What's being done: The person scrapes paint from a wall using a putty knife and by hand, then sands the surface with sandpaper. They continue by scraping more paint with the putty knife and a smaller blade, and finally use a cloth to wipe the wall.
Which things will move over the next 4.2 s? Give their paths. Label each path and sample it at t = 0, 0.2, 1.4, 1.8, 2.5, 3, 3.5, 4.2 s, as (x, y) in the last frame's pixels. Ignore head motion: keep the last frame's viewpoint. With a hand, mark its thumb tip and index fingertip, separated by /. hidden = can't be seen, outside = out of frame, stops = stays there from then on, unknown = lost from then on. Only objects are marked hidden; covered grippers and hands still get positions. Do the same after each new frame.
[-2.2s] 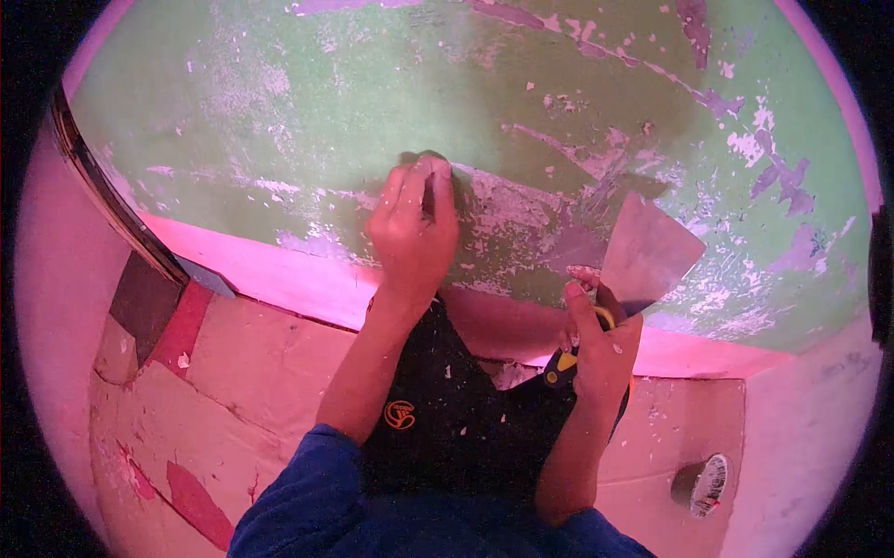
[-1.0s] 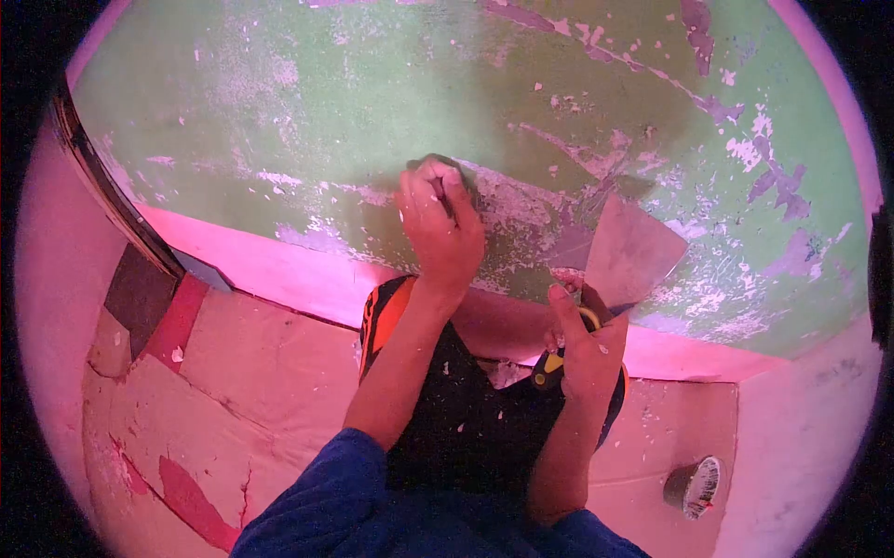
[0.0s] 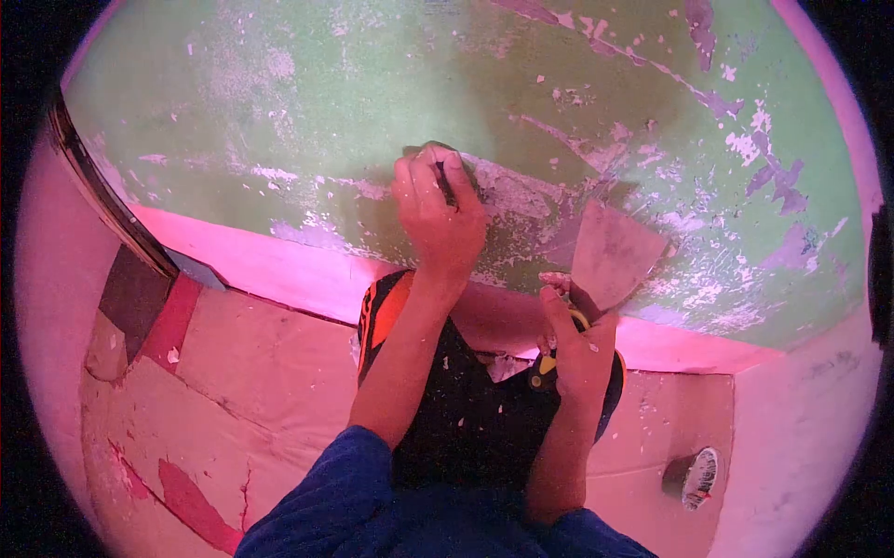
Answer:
putty knife with black and yellow handle: (592, 299) (590, 296) (575, 261) (524, 185) (576, 268) (588, 294) (570, 312) (577, 320)
peeled paint flake: hidden hidden hidden hidden (426, 200) (486, 249) (524, 289) hidden
left hand: (450, 154)/(448, 158) (451, 164)/(445, 167) (454, 164)/(452, 172) (456, 177)/(451, 182) (423, 212)/(416, 196) (484, 262)/(480, 254) (522, 307)/(523, 288) (487, 199)/(489, 186)
right hand: (548, 293)/(551, 285) (546, 288)/(554, 278) (526, 253)/(531, 246) (469, 178)/(491, 176) (533, 255)/(541, 260) (549, 274)/(555, 274) (528, 304)/(552, 287) (544, 310)/(548, 309)

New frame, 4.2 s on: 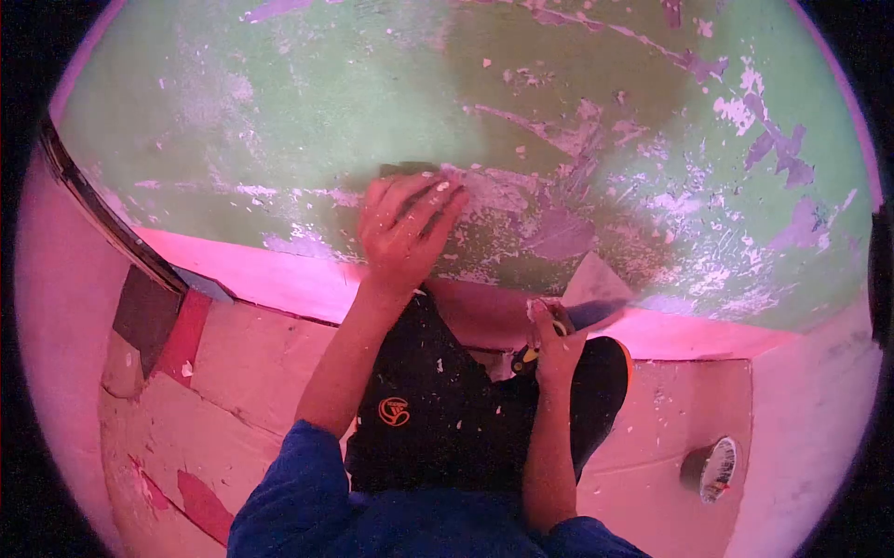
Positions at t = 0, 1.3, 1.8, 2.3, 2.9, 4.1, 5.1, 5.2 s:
putty knife with black and yellow handle: (573, 315) (575, 326) (605, 334) (570, 238) (579, 248) (586, 228) (599, 227) (618, 194)
left hand: (456, 197)/(454, 184) (325, 346)/(326, 335) (335, 375)/(328, 369) (547, 248)/(548, 232) (556, 252)/(541, 232) (562, 246)/(544, 226) (575, 229)/(562, 217) (587, 220)/(573, 207)
right hand: (536, 308)/(541, 305) (597, 322)/(560, 323) (602, 330)/(621, 305) (570, 233)/(564, 223) (583, 228)/(575, 215) (589, 221)/(576, 215) (601, 213)/(589, 206) (610, 200)/(596, 199)

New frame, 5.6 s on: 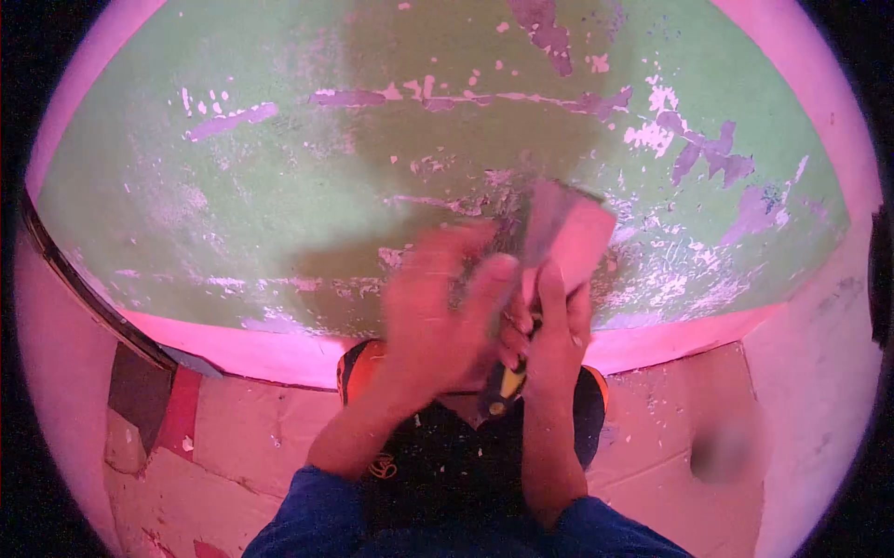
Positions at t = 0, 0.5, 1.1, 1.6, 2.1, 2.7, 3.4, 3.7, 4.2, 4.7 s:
putty knife with black and yellow handle: (545, 286) (563, 341) (603, 362) (585, 369) (627, 368) (547, 331) (558, 331) (581, 334) (604, 393) (735, 280)
left hand: (499, 259)/(485, 237) (479, 232)/(473, 221) (496, 344)/(494, 342) (549, 306)/(540, 264) (532, 366)/(555, 348) (521, 325)/(549, 335) (537, 316)/(556, 325) (574, 286)/(599, 333) (582, 337)/(611, 372) (555, 306)/(568, 313)
right hand: (557, 271)/(544, 276) (567, 325)/(560, 329) (594, 359)/(588, 354) (558, 403)/(582, 362) (602, 389)/(627, 354) (533, 342)/(551, 312) (542, 340)/(557, 314) (556, 373)/(589, 342) (593, 420)/(624, 404) (807, 289)/(792, 310)

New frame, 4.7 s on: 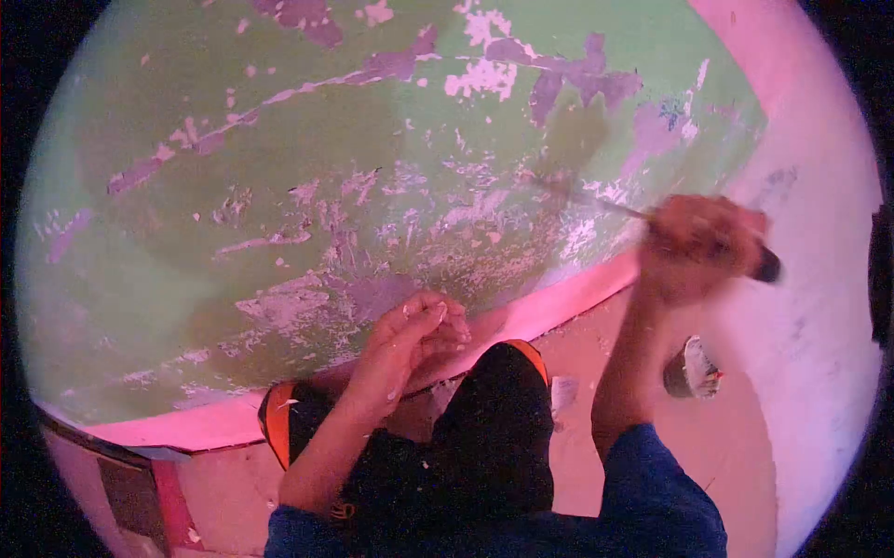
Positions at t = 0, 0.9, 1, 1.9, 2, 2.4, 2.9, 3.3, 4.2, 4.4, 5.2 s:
putty knife with black and yellow handle: (645, 219) (588, 224) (643, 236) (616, 253) (568, 230) (598, 253) (576, 242) (569, 255) (463, 303) (418, 322) (497, 302)
left hand: (434, 306)/(453, 307) (450, 312)/(462, 316) (447, 313)/(454, 314) (451, 319)/(454, 319) (451, 318)/(455, 319) (444, 321)/(450, 319) (427, 312)/(430, 315) (350, 315)/(337, 336) (294, 312)/(268, 316) (252, 324)/(236, 330) (223, 330)/(205, 336)
right hand: (747, 209)/(731, 237) (767, 256)/(745, 290) (738, 267)/(704, 287) (744, 320)/(710, 312) (694, 281)/(677, 283) (699, 311)/(702, 306) (664, 318)/(640, 317) (644, 304)/(631, 333) (511, 328)/(499, 321) (698, 379)/(670, 374) (631, 363)/(586, 374)

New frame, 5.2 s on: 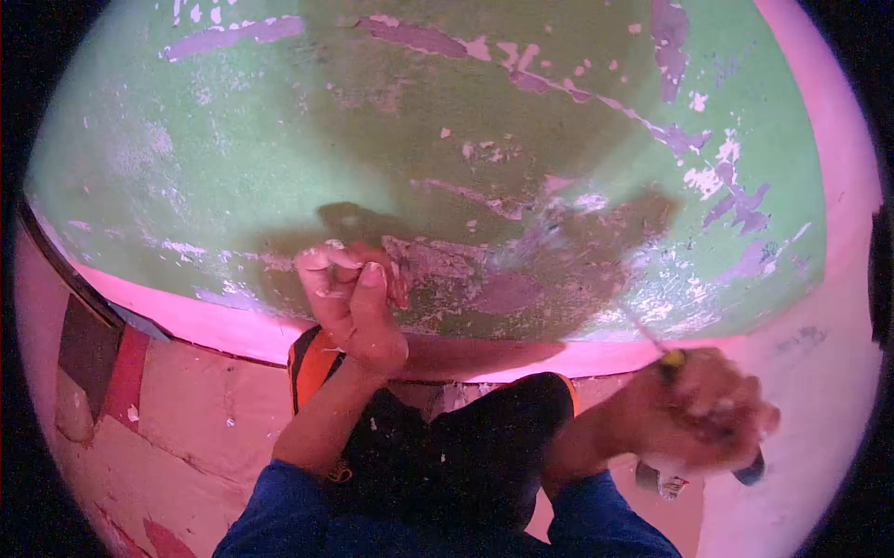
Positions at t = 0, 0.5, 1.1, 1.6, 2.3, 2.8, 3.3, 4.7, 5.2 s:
putty knife with black and yellow handle: (662, 349) (595, 340) (508, 324) (530, 333) (523, 373) (456, 426) (454, 443) (492, 439) (484, 433)
left hand: (376, 260)/(346, 256) (339, 256)/(317, 255) (325, 252)/(301, 256) (318, 253)/(298, 259) (377, 269)/(335, 229) (283, 334)/(238, 301) (185, 270)/(170, 257) (268, 272)/(259, 265) (402, 385)/(414, 366)
right hand: (734, 416)/(702, 417) (718, 455)/(674, 460) (666, 400)/(650, 395) (569, 367)/(550, 400) (559, 374)/(553, 376) (583, 481)/(545, 464) (573, 425)/(543, 433) (593, 458)/(575, 451) (589, 486)/(553, 473)

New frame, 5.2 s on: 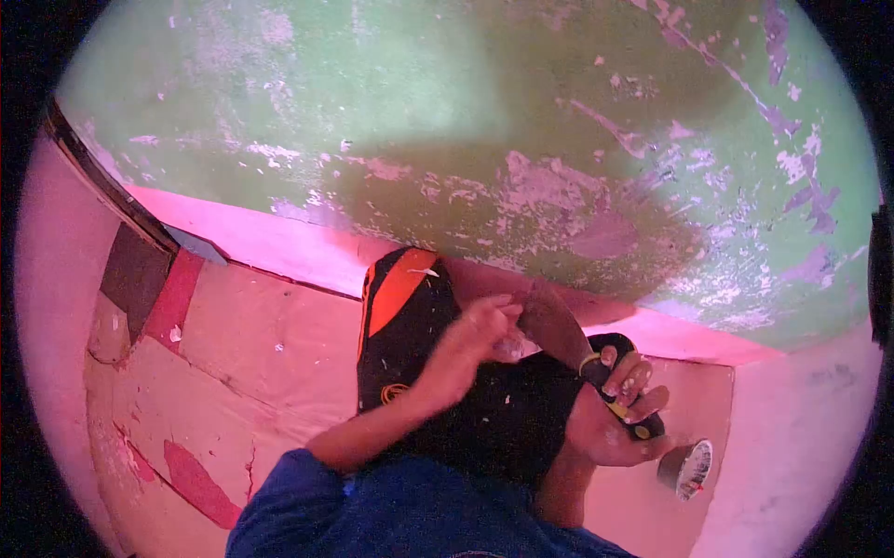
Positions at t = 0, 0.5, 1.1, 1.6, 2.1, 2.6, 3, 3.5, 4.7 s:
putty knife with black and yellow handle: (584, 363) (554, 341) (630, 448) (632, 454) hidden hidden hidden hidden hidden
sheet of sandpaper: hidden hidden (609, 411) (601, 410) (696, 383) (687, 389) (757, 345) (785, 293) (653, 181)
left hand: (496, 311)/(505, 296) (514, 301)/(519, 292) (524, 315)/(527, 311) (548, 304)/(544, 304) (672, 376)/(670, 317) (673, 347)/(672, 323) (609, 324)/(611, 313) (577, 305)/(582, 296) (598, 294)/(608, 279)
right hand: (663, 438)/(631, 421) (564, 402)/(567, 372) (550, 454)/(554, 449) (581, 401)/(598, 400) (678, 406)/(679, 369) (648, 394)/(644, 375) (739, 342)/(748, 331) (734, 269)/(747, 255) (692, 214)/(714, 197)

